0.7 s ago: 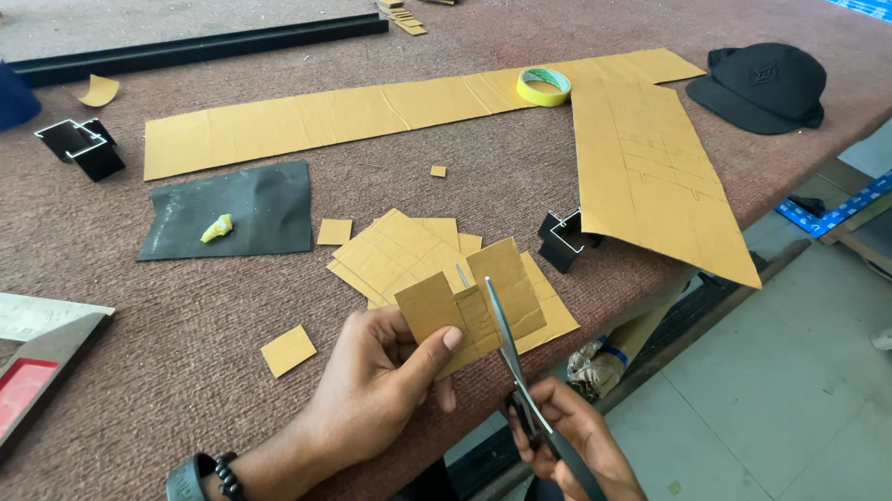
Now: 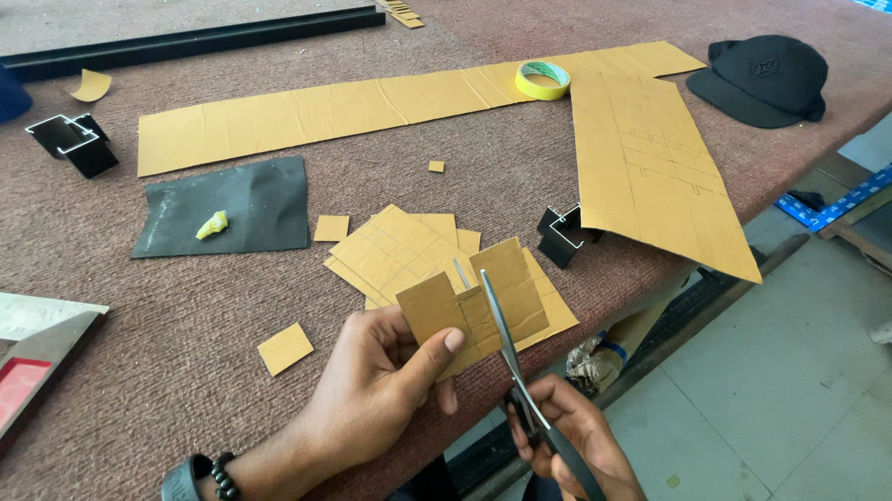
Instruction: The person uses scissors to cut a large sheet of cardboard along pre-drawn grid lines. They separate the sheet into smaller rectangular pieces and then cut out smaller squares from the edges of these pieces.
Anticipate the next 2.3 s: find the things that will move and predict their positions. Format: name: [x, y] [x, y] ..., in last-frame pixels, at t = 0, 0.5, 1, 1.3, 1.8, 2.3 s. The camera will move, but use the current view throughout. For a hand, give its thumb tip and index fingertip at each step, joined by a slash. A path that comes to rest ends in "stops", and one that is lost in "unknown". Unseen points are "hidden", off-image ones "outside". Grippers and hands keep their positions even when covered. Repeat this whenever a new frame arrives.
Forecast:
black-handled scissors: [523, 390] [514, 395] [510, 398] stops
right hand: [558, 447]/[515, 421] [524, 442]/[510, 428] [545, 457]/[506, 429] [537, 454]/[504, 426] [532, 460]/[503, 430] [533, 450]/[501, 436]

